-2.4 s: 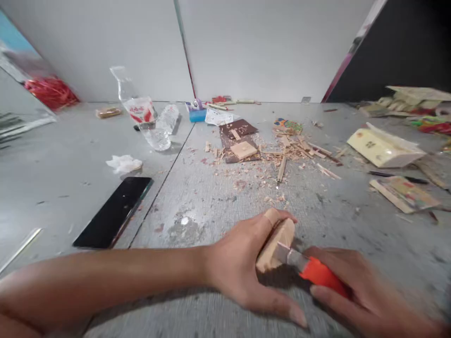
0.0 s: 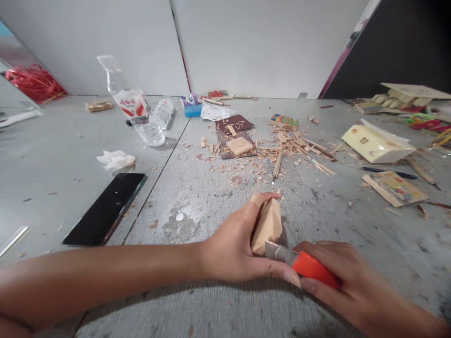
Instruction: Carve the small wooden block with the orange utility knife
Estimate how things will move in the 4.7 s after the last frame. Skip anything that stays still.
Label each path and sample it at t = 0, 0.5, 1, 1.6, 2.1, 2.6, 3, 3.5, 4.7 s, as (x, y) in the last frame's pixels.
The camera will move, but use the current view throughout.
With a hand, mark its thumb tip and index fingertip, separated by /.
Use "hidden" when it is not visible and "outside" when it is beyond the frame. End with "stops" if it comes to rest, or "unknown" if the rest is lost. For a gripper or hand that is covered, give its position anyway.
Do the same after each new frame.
left hand: (301, 298)/(279, 195) (301, 301)/(281, 201) (304, 295)/(280, 199) (304, 292)/(278, 202) (303, 289)/(282, 206) (304, 291)/(282, 205) (303, 290)/(279, 201) (306, 283)/(273, 200) (304, 281)/(273, 198)
right hand: (293, 277)/(302, 282) (294, 277)/(303, 282) (293, 274)/(298, 276) (294, 275)/(301, 278) (295, 275)/(297, 272) (293, 275)/(297, 272) (296, 275)/(294, 265) (295, 270)/(301, 274) (294, 268)/(303, 275)

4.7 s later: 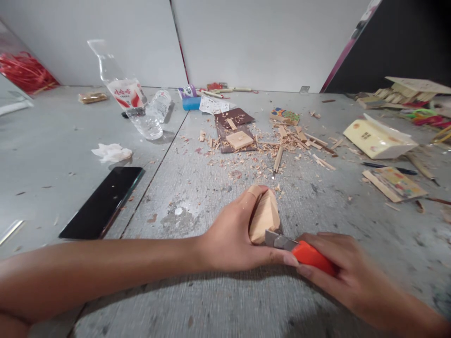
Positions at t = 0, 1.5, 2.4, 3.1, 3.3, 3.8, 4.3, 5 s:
small wooden block: (265, 217) (265, 218) (266, 219) (266, 220) (266, 220) (261, 213) (258, 212) (269, 227)
orange utility knife: (308, 254) (309, 257) (308, 258) (308, 259) (308, 258) (306, 251) (308, 253) (303, 265)
left hand: (304, 274)/(273, 193) (299, 277)/(277, 196) (301, 280)/(277, 196) (301, 278)/(278, 196) (301, 278)/(278, 196) (303, 258)/(268, 192) (308, 261)/(269, 195) (303, 309)/(293, 199)
right hand: (293, 262)/(302, 269) (294, 265)/(308, 275) (292, 263)/(303, 273) (294, 265)/(301, 270) (292, 266)/(306, 274) (290, 255)/(301, 264) (293, 257)/(297, 261) (287, 273)/(295, 274)

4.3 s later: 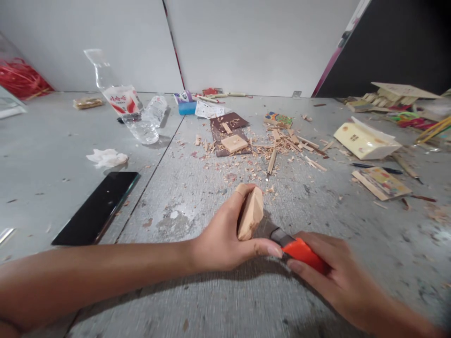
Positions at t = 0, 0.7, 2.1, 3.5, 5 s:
small wooden block: (251, 213) (261, 227) (266, 236) stops
orange utility knife: (300, 252) (295, 264) (294, 269) (295, 259) (298, 262)
left hand: (296, 258)/(262, 197) (292, 304)/(283, 199) (293, 307)/(294, 214) (297, 287)/(289, 207) (292, 291)/(292, 219)
right hand: (285, 256)/(290, 260) (280, 272)/(288, 273) (281, 283)/(293, 280) (282, 267)/(300, 270) (282, 271)/(296, 272)

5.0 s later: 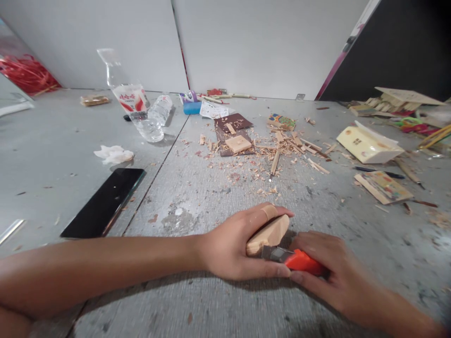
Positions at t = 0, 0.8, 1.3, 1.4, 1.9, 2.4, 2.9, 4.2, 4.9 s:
small wooden block: (268, 235) (269, 235) (269, 234) (267, 233) (266, 228) (264, 226) (262, 224) (269, 234) (267, 229)
left hand: (295, 287)/(296, 218) (297, 288)/(296, 217) (296, 315)/(296, 211) (292, 320)/(295, 210) (299, 293)/(288, 204) (305, 287)/(287, 203) (299, 281)/(283, 201) (303, 301)/(294, 212) (301, 289)/(288, 206)
right hand: (285, 269)/(298, 271) (285, 268)/(295, 268) (287, 276)/(293, 275) (288, 278)/(293, 275) (290, 270)/(294, 272) (293, 263)/(305, 271) (292, 263)/(301, 269) (283, 274)/(298, 274) (286, 268)/(302, 274)

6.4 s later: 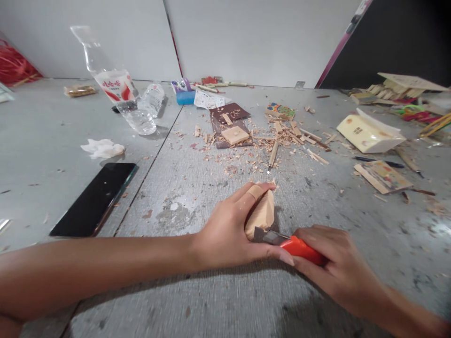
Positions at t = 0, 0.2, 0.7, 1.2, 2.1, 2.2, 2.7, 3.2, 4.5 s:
small wooden block: (261, 215) (262, 217) (266, 224) (266, 225) (266, 228) (267, 228) (267, 228) (264, 224) (253, 212)
orange utility knife: (296, 248) (297, 249) (298, 253) (298, 253) (297, 257) (297, 257) (296, 257) (297, 252) (310, 247)
left hand: (297, 266)/(278, 188) (296, 266)/(282, 192) (299, 278)/(286, 201) (302, 280)/(288, 202) (299, 284)/(289, 204) (299, 282)/(290, 206) (299, 289)/(291, 204) (301, 277)/(288, 199) (299, 272)/(271, 187)
right hand: (285, 251)/(300, 262) (283, 253)/(304, 264) (283, 261)/(302, 266) (283, 262)/(301, 265) (284, 264)/(298, 265) (285, 265)/(299, 265) (285, 264)/(300, 267) (288, 258)/(301, 262) (299, 252)/(296, 255)

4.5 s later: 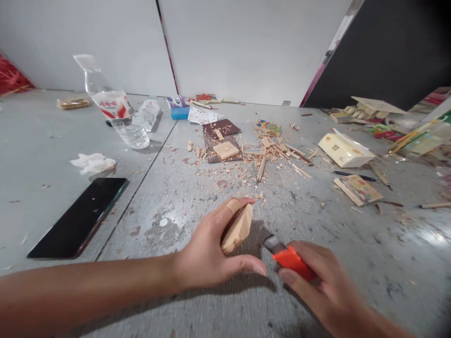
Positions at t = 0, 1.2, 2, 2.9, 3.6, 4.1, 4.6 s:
small wooden block: (238, 229) (258, 255) (255, 266) hidden (258, 290) (262, 275) (261, 291)
orange utility knife: (291, 261) outside (275, 259) hidden (264, 268) (267, 271) (266, 281)
left hand: (276, 287)/(256, 203) (262, 273)/(274, 225) (280, 299)/(278, 241) unknown
right hand: (281, 266)/(280, 269) outside/(276, 317) (289, 258)/(273, 236) outside unknown

